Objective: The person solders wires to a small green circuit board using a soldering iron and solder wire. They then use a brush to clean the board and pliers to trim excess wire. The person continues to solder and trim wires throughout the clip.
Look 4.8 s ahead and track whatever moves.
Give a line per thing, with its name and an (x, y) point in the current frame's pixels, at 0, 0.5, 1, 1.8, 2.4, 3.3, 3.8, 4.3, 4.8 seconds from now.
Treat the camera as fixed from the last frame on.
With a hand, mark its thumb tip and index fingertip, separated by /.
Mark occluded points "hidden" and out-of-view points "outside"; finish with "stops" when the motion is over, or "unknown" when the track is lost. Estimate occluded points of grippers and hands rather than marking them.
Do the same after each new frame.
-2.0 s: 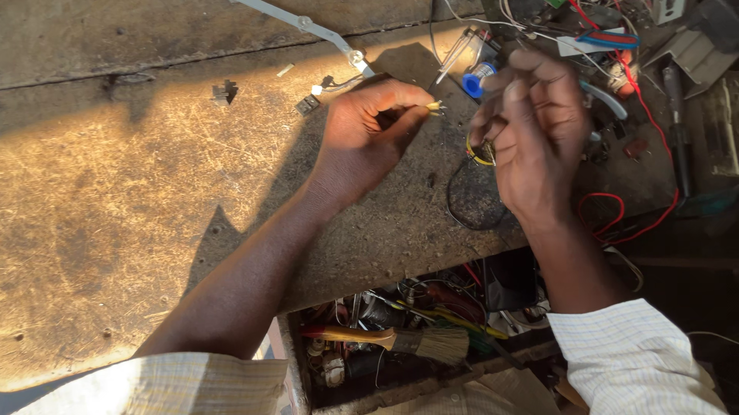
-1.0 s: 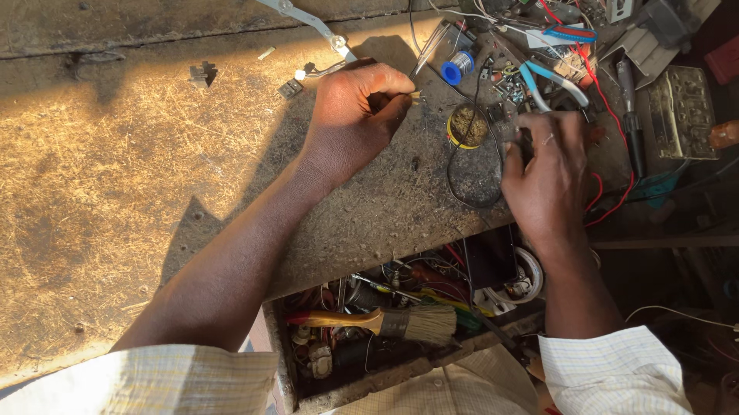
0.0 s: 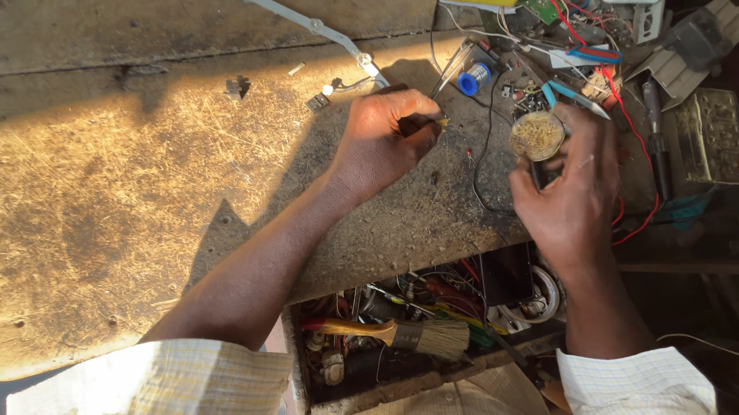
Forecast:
small component with yellow wire ends: (443, 122) (448, 123) (447, 123) (448, 122) (446, 139) (452, 153) stops
round yellow flux tin: (537, 136) (468, 131) (463, 131) (508, 141) (503, 163) stops
soldering iron with black handle: hidden hidden hidden hidden hidden hidden (574, 214) (566, 214) (559, 217)
left hand: (438, 130)/(437, 122) (444, 132)/(442, 121) (448, 134)/(444, 122) (443, 126)/(441, 119) (437, 143)/(439, 139) (446, 147)/(455, 147) (442, 145)/(454, 140) (447, 147)/(456, 139) (443, 151)/(451, 141)
right hand: (521, 165)/(557, 112) (457, 160)/(504, 95) (455, 163)/(494, 102) (498, 163)/(553, 111) (668, 196)/(699, 180) unknown

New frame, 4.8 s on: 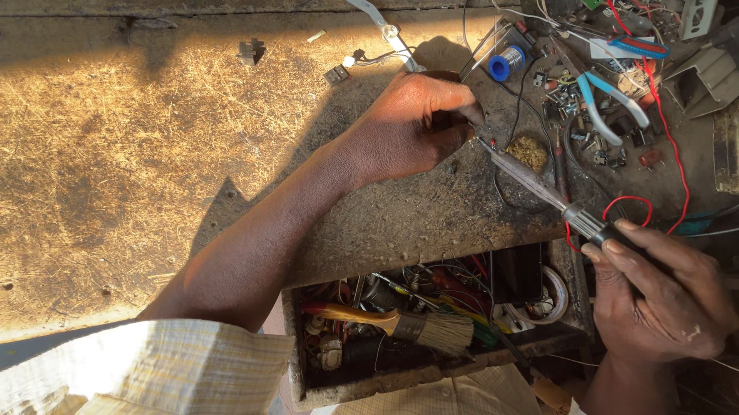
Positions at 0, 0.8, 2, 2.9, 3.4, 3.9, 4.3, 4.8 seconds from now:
soldering iron with black handle: (578, 218) (583, 219) (572, 217) (569, 220) (565, 220) (584, 219) (601, 216) (604, 216)
left hand: (462, 138)/(472, 127) (465, 131)/(471, 124) (466, 135)/(469, 128) (468, 133)/(472, 126) (468, 133)/(470, 126) (475, 126)/(476, 116) (474, 124)/(481, 105) (474, 130)/(481, 122)
right hand: (598, 246)/(617, 241) (601, 246)/(626, 241) (595, 245)/(625, 232) (590, 248)/(620, 233) (583, 250)/(613, 239) (605, 247)/(636, 240) (629, 243)/(653, 235) (629, 241)/(656, 234)

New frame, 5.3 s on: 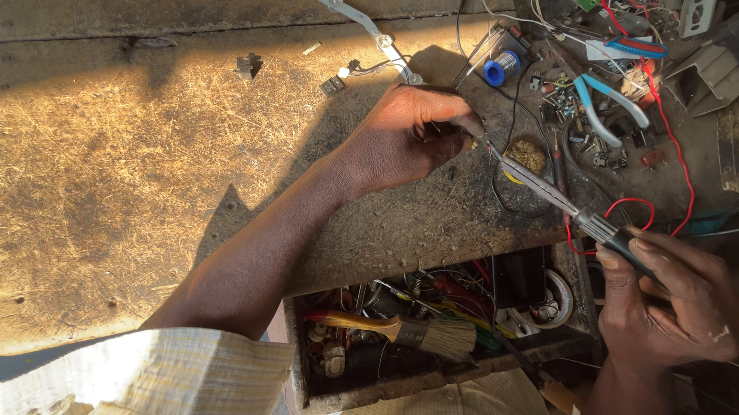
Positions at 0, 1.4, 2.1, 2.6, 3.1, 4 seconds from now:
soldering iron with black handle: (590, 224) (580, 225) (575, 225) stops
right hand: (608, 252)/(640, 245) (596, 256)/(623, 250) (589, 257)/(615, 253) (593, 256)/(619, 251) (594, 260)/(622, 254) (591, 256)/(617, 249)

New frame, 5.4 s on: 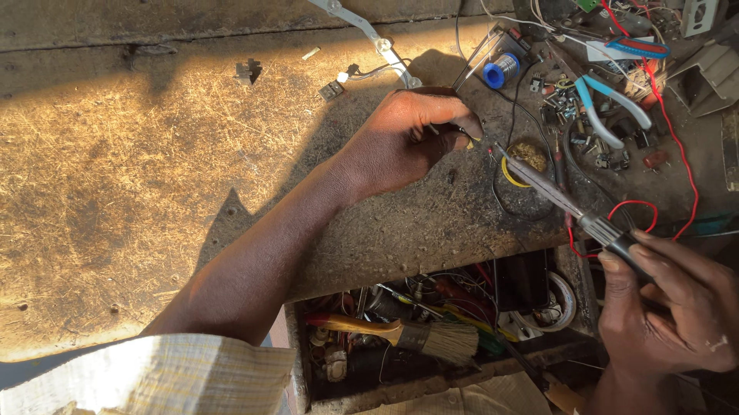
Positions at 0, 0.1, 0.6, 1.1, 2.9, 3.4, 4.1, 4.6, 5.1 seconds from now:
small component with yellow wire ends: (471, 139) (471, 138) (461, 116) (468, 133) hidden hidden (451, 94) (455, 83) (444, 74)
soldering iron with black handle: (593, 226) (612, 228) (563, 222) (593, 228) hidden hidden hidden hidden hidden
pliers with light blue handles: (597, 93) (597, 93) (597, 93) (597, 93) hidden hidden (603, 103) (655, 79) (670, 75)
left hand: (464, 144)/(476, 137) (461, 140)/(475, 132) (457, 119)/(468, 105) (457, 134)/(471, 126) unknown
right hand: (617, 259)/(644, 253) (635, 259)/(662, 254) (600, 246)/(623, 242) (620, 251)/(640, 246) unknown

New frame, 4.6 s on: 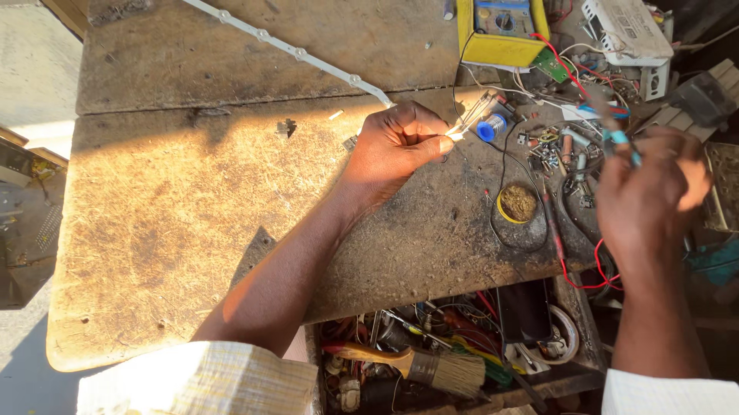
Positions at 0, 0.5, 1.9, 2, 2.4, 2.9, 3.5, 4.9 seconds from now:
small component with yellow wire ends: (454, 136) (444, 129) (462, 154) (461, 147) (457, 134) (449, 127) (451, 138) (454, 135)
pliers with light blue handles: (614, 133) (607, 128) (525, 145) (531, 142) (517, 151) (496, 155) (490, 161) (500, 160)
left hand: (447, 144)/(443, 140) (440, 138)/(436, 131) (454, 160)/(453, 159) (453, 151)/(452, 153) (447, 132)/(442, 129) (439, 127)/(435, 120) (441, 132)/(443, 128) (447, 132)/(441, 131)
right hand: (624, 154)/(634, 154) (608, 157)/(570, 147) (478, 168)/(499, 145) (491, 164)/(502, 143) (504, 156)/(511, 139) (495, 165)/(500, 129) (492, 164)/(491, 129) (491, 161)/(505, 133)

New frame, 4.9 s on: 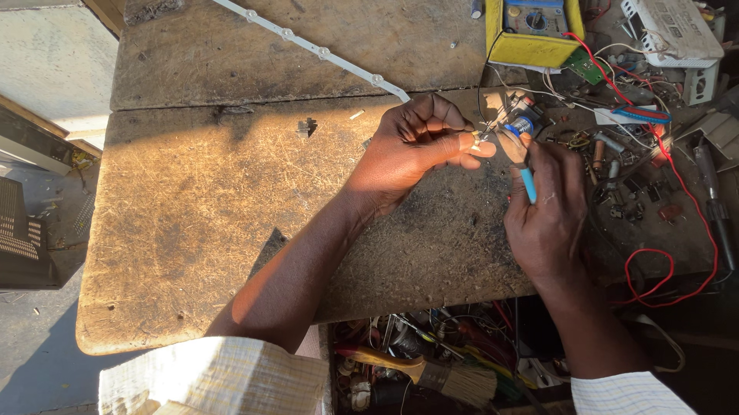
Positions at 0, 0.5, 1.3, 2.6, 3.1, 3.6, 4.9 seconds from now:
small component with yellow wire ends: (477, 141) (479, 137) (476, 153) (471, 161) (472, 156) (486, 171) (496, 170)
pliers with light blue handles: (524, 168) (523, 167) (516, 171) (506, 185) (544, 166) (552, 179) (556, 167)
left hand: (469, 138)/(463, 136) (472, 139)/(468, 128) (466, 146)/(478, 136) (465, 151)/(476, 141) (466, 149)/(478, 138) (477, 167)/(487, 158) (474, 173)/(487, 162)
right hand: (515, 168)/(531, 140) (512, 167)/(529, 140) (507, 174)/(520, 143) (496, 180)/(508, 164) (530, 164)/(539, 150) (502, 188)/(526, 168) (508, 182)/(531, 164)

